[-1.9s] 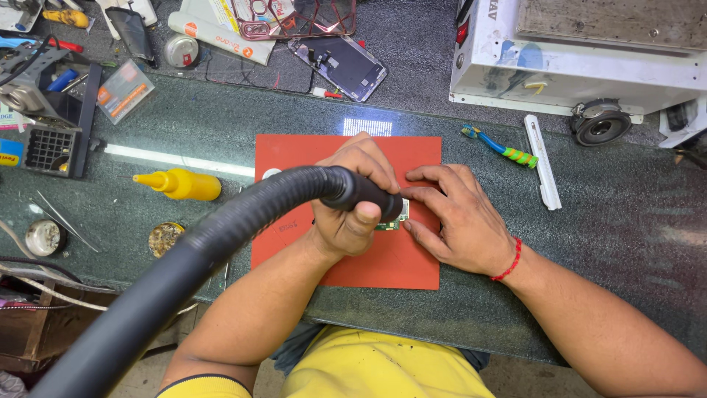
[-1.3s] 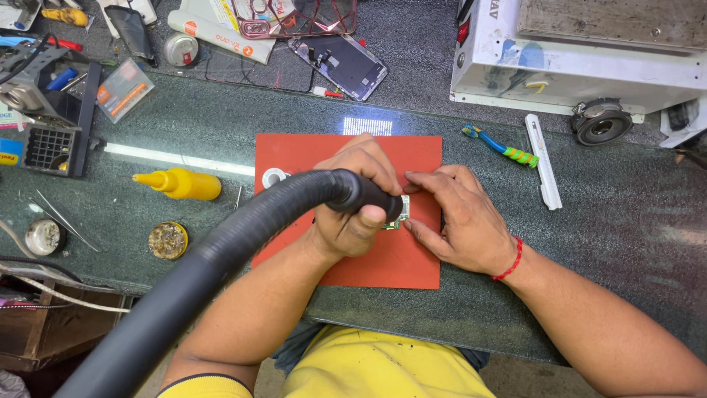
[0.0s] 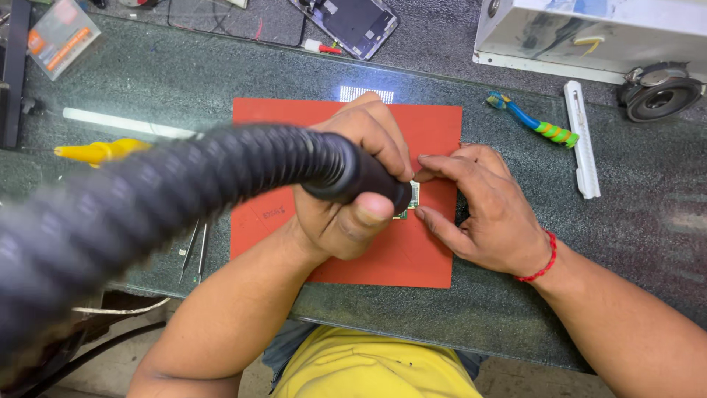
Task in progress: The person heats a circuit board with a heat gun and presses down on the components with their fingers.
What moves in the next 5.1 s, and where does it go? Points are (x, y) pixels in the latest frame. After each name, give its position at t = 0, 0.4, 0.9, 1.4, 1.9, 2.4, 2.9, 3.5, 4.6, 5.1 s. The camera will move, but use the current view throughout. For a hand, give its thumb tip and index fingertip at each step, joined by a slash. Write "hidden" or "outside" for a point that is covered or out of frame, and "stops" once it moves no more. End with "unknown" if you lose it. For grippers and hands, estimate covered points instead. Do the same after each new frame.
black heat gun with ribbed hose: (342, 169) (335, 181) (347, 171) (331, 179) (343, 186) (332, 177) (329, 168) (339, 186) (337, 191) (333, 187)
left hand: (383, 211)/(393, 170) (379, 218)/(388, 168) (388, 213)/(392, 165) (372, 210)/(385, 166) (384, 224)/(394, 178) (371, 222)/(389, 170) (362, 208)/(388, 166) (374, 218)/(387, 173) (381, 227)/(391, 172) (374, 222)/(388, 170)
right hand: (420, 212)/(422, 156) (420, 213)/(421, 155) (423, 211)/(421, 158) (421, 212)/(421, 173) (421, 214)/(419, 175) (423, 208)/(420, 165) stops

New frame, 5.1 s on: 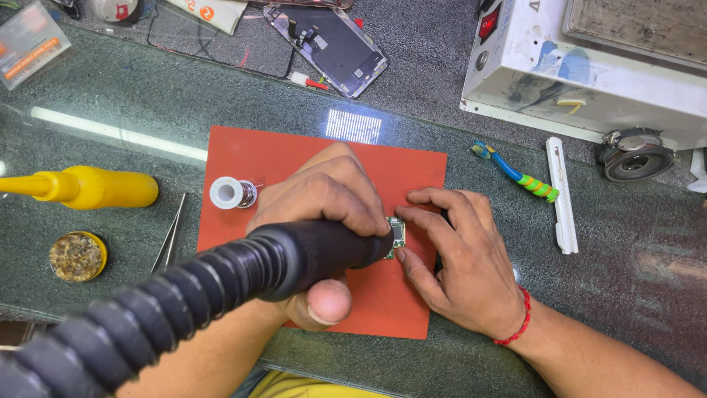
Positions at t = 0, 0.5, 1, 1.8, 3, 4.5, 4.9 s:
black heat gun with ribbed hose: (302, 254) (296, 260) (298, 252) (301, 270) (309, 267) (323, 271) (311, 268)
left hand: (337, 313)/(364, 230) (338, 314)/(362, 231) (337, 321)/(364, 228) (335, 345)/(365, 232) (380, 289)/(365, 235) (390, 324)/(376, 237) (388, 309)/(373, 237)

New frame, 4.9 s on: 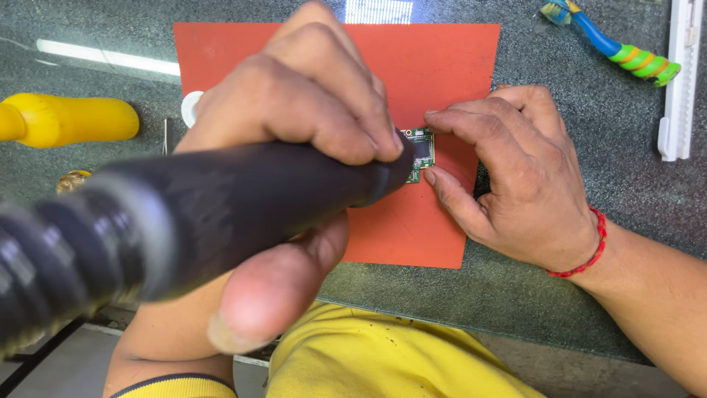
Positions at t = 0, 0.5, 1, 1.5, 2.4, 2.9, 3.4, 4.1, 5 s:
black heat gun with ribbed hose: (215, 210) (234, 202) (209, 190) (207, 178) (288, 71) (262, 56) (249, 41) (302, 14) (240, 56)
right hand: (430, 174)/(435, 120) (430, 173)/(435, 118) (430, 173)/(434, 118) (430, 172)/(434, 116) (426, 164)/(434, 112) (423, 146)/(428, 92) stops

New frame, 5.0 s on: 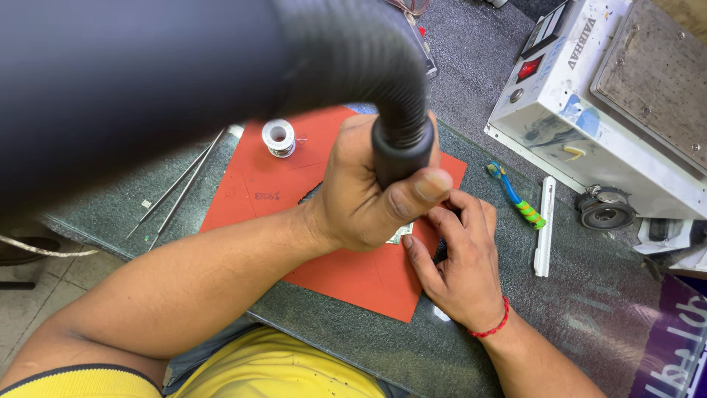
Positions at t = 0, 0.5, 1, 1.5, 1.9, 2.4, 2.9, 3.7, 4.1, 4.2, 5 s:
black heat gun with ribbed hose: (401, 153) (402, 151) (401, 152) (386, 144) (389, 148) (381, 158) (386, 159) (388, 164) (382, 146) (380, 146) (397, 167)
left hand: (452, 176)/(414, 186) (446, 183)/(421, 189) (443, 192)/(419, 186) (432, 184)/(419, 175) (431, 184)/(414, 182) (421, 198)/(421, 174) (427, 199)/(422, 176) (433, 204)/(422, 180) (430, 182)/(413, 171) (429, 184)/(414, 174) (440, 207)/(423, 187)

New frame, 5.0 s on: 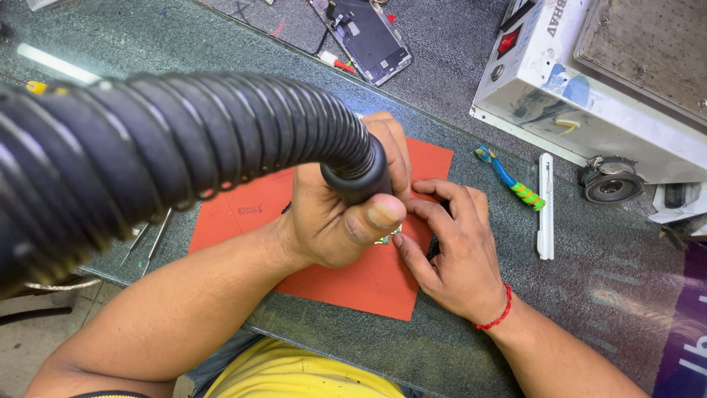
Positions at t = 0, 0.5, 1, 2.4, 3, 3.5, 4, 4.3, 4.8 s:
black heat gun with ribbed hose: (358, 175) (348, 172) (331, 167) (357, 193) (359, 195) (359, 198) (361, 196) (362, 193) (346, 192)
left hand: (403, 216)/(393, 189) (384, 216)/(386, 190) (371, 209)/(386, 185) (388, 242)/(399, 203) (395, 239)/(397, 201) (393, 243)/(397, 202) (394, 245)/(399, 205) (393, 240)/(397, 200) (385, 245)/(390, 201)

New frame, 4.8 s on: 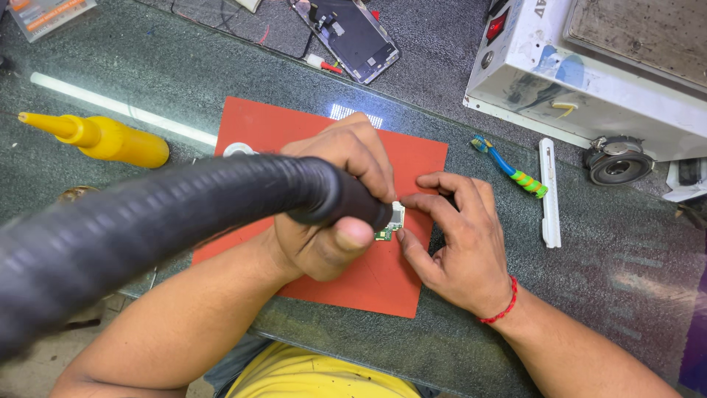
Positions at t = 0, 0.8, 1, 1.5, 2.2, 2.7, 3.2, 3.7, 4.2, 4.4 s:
black heat gun with ribbed hose: (329, 193) (325, 187) (334, 197) (337, 182) (339, 183) (330, 190) (329, 192) (321, 190) (327, 195) (336, 197)
left hand: (366, 247)/(379, 198) (366, 232)/(376, 186) (375, 240)/(383, 196) (371, 231)/(379, 192) (374, 224)/(381, 189) (367, 234)/(381, 197) (369, 244)/(380, 194) (366, 241)/(383, 196) (369, 246)/(385, 199) (373, 243)/(386, 200)

